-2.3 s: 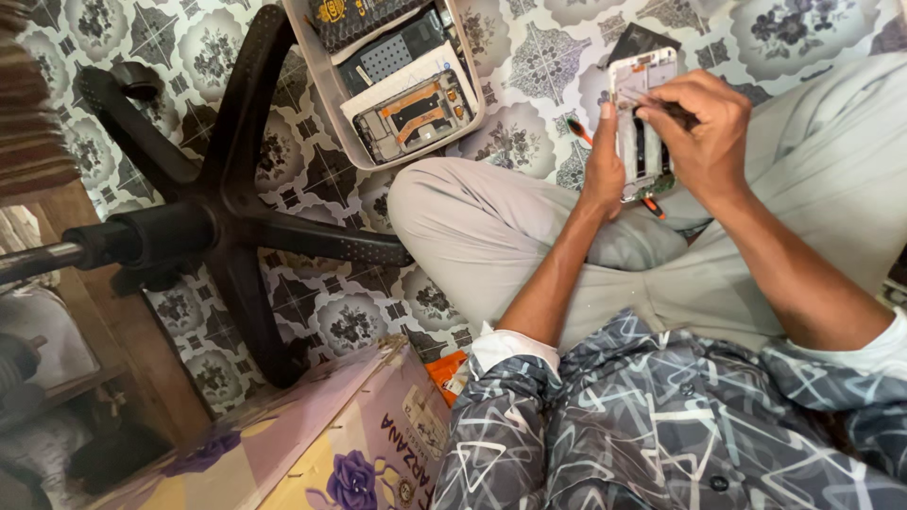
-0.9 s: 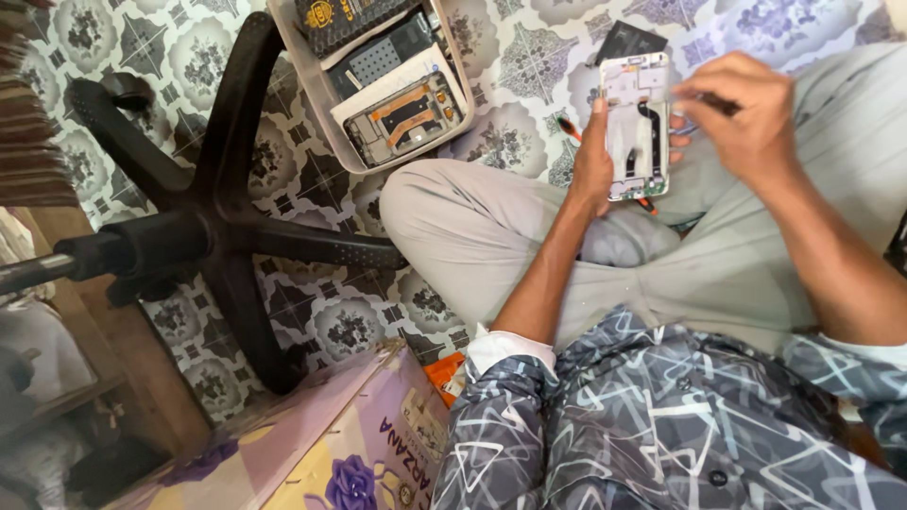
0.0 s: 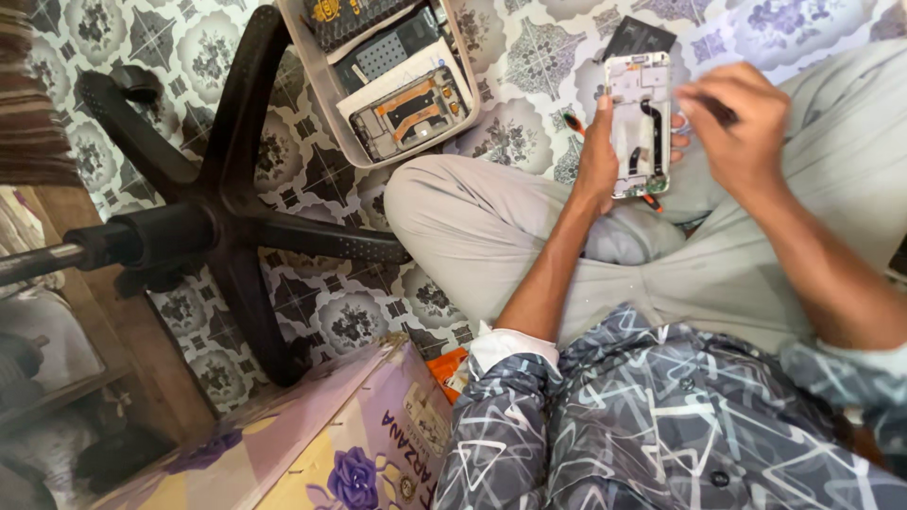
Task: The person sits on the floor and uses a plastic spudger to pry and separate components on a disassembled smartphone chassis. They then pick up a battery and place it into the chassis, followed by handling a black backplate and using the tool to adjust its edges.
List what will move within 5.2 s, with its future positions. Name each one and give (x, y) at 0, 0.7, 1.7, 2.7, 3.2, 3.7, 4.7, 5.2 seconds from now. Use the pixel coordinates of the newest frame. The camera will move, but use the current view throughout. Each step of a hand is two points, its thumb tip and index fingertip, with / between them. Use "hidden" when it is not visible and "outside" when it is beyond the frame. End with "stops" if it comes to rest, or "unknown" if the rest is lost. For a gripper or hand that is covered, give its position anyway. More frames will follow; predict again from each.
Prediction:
white smartphone chassis: (638, 125) (659, 139) (571, 107) (532, 102) (540, 101) (544, 101) (561, 103) (579, 104)
orange and black toothbrush: (646, 198) (646, 198) (646, 198) (614, 182) (631, 162) (628, 154) (623, 128) (627, 98)
metal tweezers: (710, 105) (685, 112) (666, 80) (656, 97) stops
left hand: (602, 101)/(662, 105) (632, 106)/(675, 134) (556, 91)/(590, 77) (508, 97)/(526, 56) (517, 100)/(538, 57) (523, 99)/(545, 59) (510, 100)/(595, 75) (530, 108)/(577, 74)
right hand: (677, 109)/(679, 98) (667, 117)/(675, 109) (672, 91)/(685, 65) (660, 203)/(650, 177) (667, 196)/(657, 170) (660, 195)/(654, 184) (654, 168)/(649, 145) (646, 153)/(635, 134)

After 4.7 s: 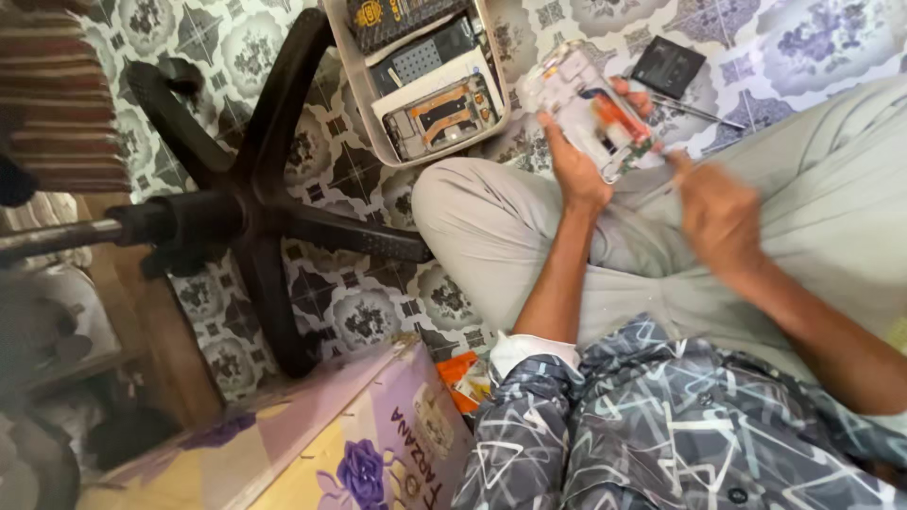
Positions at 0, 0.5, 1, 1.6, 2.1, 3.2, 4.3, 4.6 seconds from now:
white smartphone chassis: (588, 113) (605, 116) (604, 112) (611, 115) (612, 98) (608, 110) (614, 113) (600, 106)
orange and black toothbrush: (649, 140) (654, 111) (606, 136) (645, 99) (623, 130) (627, 153) (622, 116) (642, 192)
left hand: (538, 108)/(623, 88) (556, 118)/(604, 88) (560, 111)/(633, 99) (595, 141)/(569, 100) (596, 117)/(585, 94) (598, 143)/(572, 102) (544, 120)/(637, 96) (532, 127)/(632, 96)
right hand: (678, 181)/(674, 158) (671, 166)/(661, 146) (643, 166)/(639, 138) (665, 156)/(669, 171) (667, 163)/(660, 134) (673, 176)/(667, 161) (657, 165)/(650, 137) (675, 225)/(667, 192)

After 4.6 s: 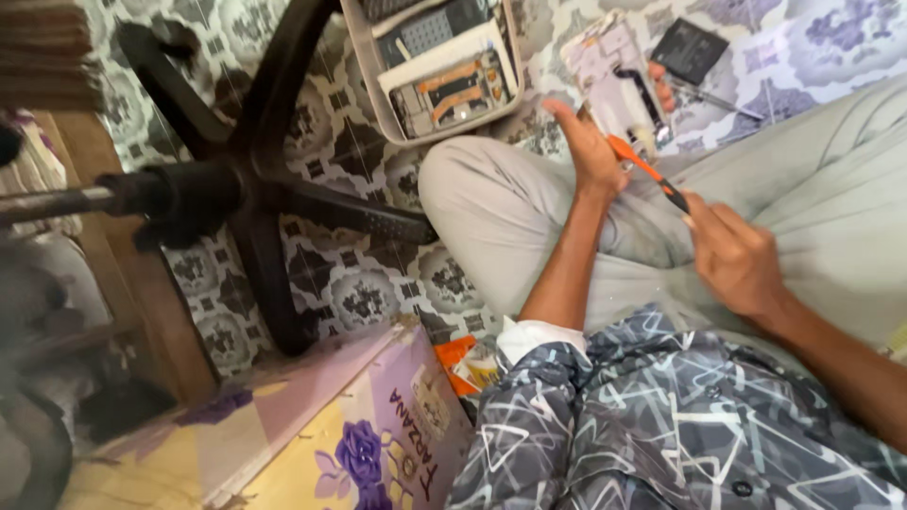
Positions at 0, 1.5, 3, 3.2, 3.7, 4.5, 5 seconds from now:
white smartphone chassis: (618, 88) (628, 95) (636, 94) (618, 95) (619, 94) (595, 94) (587, 99)
orange and black toothbrush: (660, 180) (634, 105) (709, 79) (690, 84) (694, 98) (697, 159) (678, 182)
left hand: (545, 107)/(653, 79) (574, 94)/(651, 86) (587, 80)/(649, 64) (567, 89)/(615, 61) (569, 84)/(631, 60) (542, 95)/(616, 69) (529, 104)/(586, 55)
right hand: (690, 215)/(684, 182) (671, 138)/(668, 102) (729, 128)/(726, 89) (726, 132)/(719, 95) (722, 146)/(719, 108) (720, 227)/(699, 187) (715, 234)/(696, 194)

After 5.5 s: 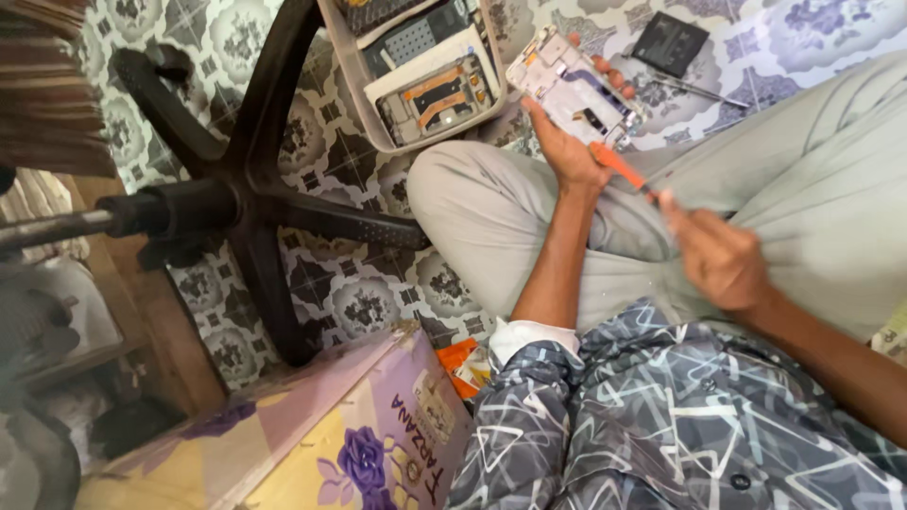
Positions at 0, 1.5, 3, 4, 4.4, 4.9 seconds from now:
white smartphone chassis: (574, 93) (581, 97) (598, 99) (619, 101) (621, 105) (628, 104)
orange and black toothbrush: (645, 190) (653, 157) (658, 168) (636, 127) (665, 98) (659, 94)
left hand: (518, 102)/(573, 55) (531, 97)/(590, 54) (549, 85)/(613, 52) (574, 82)/(639, 51) (572, 81)/(639, 57) (582, 84)/(646, 61)
right hand: (689, 221)/(672, 185) (689, 208)/(669, 170) (695, 205)/(679, 168) (684, 166)/(670, 128) (692, 145)/(686, 111) (682, 145)/(667, 111)

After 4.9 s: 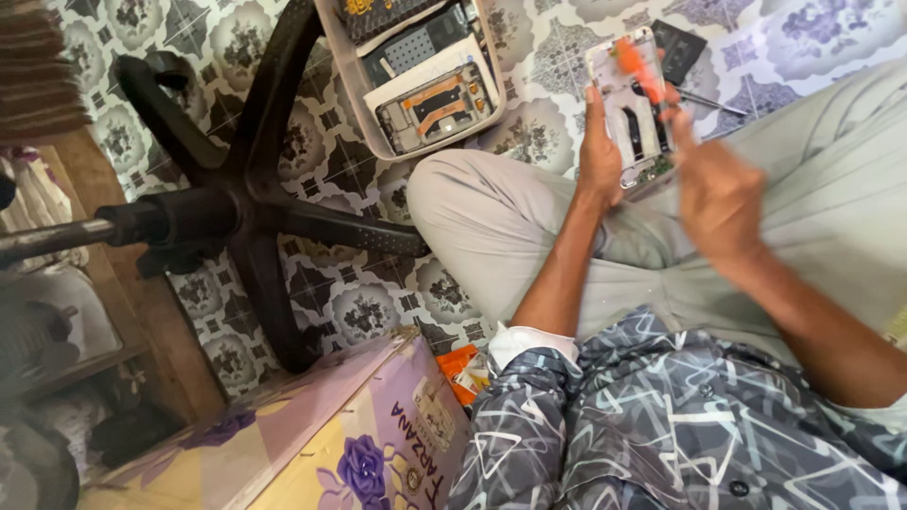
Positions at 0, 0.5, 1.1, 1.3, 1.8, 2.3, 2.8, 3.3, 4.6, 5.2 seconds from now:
orange and black toothbrush: (662, 102) (666, 97) (632, 124) (639, 118) (648, 119) (640, 124) (641, 124) (643, 123) (690, 90) (638, 130)
left hand: (584, 91)/(649, 68) (586, 87)/(650, 77) (581, 92)/(648, 71) (586, 88)/(649, 69) (588, 91)/(636, 80) (589, 92)/(647, 88) (588, 91)/(651, 85) (585, 94)/(651, 90) (582, 96)/(639, 91) (588, 90)/(646, 84)
right hand: (685, 153)/(670, 119) (685, 154)/(668, 116) (682, 160)/(669, 133) (682, 157)/(670, 119) (690, 155)/(678, 129) (689, 159)/(675, 121) (698, 154)/(681, 125) (694, 149)/(694, 147) (704, 150)/(699, 154) (695, 160)/(676, 127)

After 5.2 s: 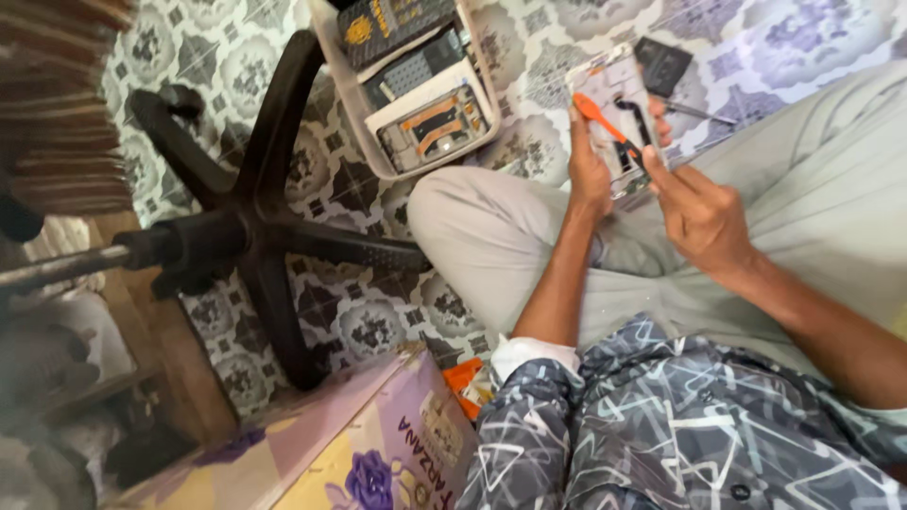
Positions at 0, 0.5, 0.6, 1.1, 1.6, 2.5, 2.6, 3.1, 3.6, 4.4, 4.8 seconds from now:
white smartphone chassis: (615, 120) (609, 122) (618, 125) (619, 118) (617, 123) (594, 113) (612, 117) (592, 116) (580, 117) (566, 120) (570, 117)
orange and black toothbrush: (626, 143) (632, 145) (677, 100) (690, 99) (667, 104) (680, 168) (682, 139) (679, 167) (694, 174) (663, 180) (639, 203)
left hand: (578, 107)/(634, 99) (572, 107)/(627, 91) (567, 117)/(605, 98) (572, 109)/(616, 92) (570, 117)/(611, 102) (556, 114)/(622, 100) (572, 118)/(620, 95) (552, 113)/(613, 94) (527, 116)/(601, 88) (517, 125)/(567, 77) (521, 120)/(573, 73)
right hand: (684, 170)/(663, 140) (687, 170)/(667, 143) (692, 162)/(678, 129) (700, 158)/(690, 153) (686, 162)/(676, 146) (707, 210)/(698, 174) (710, 182)/(702, 143) (711, 208)/(700, 171) (712, 221)/(702, 186) (699, 231)/(679, 195) (696, 232)/(669, 196)

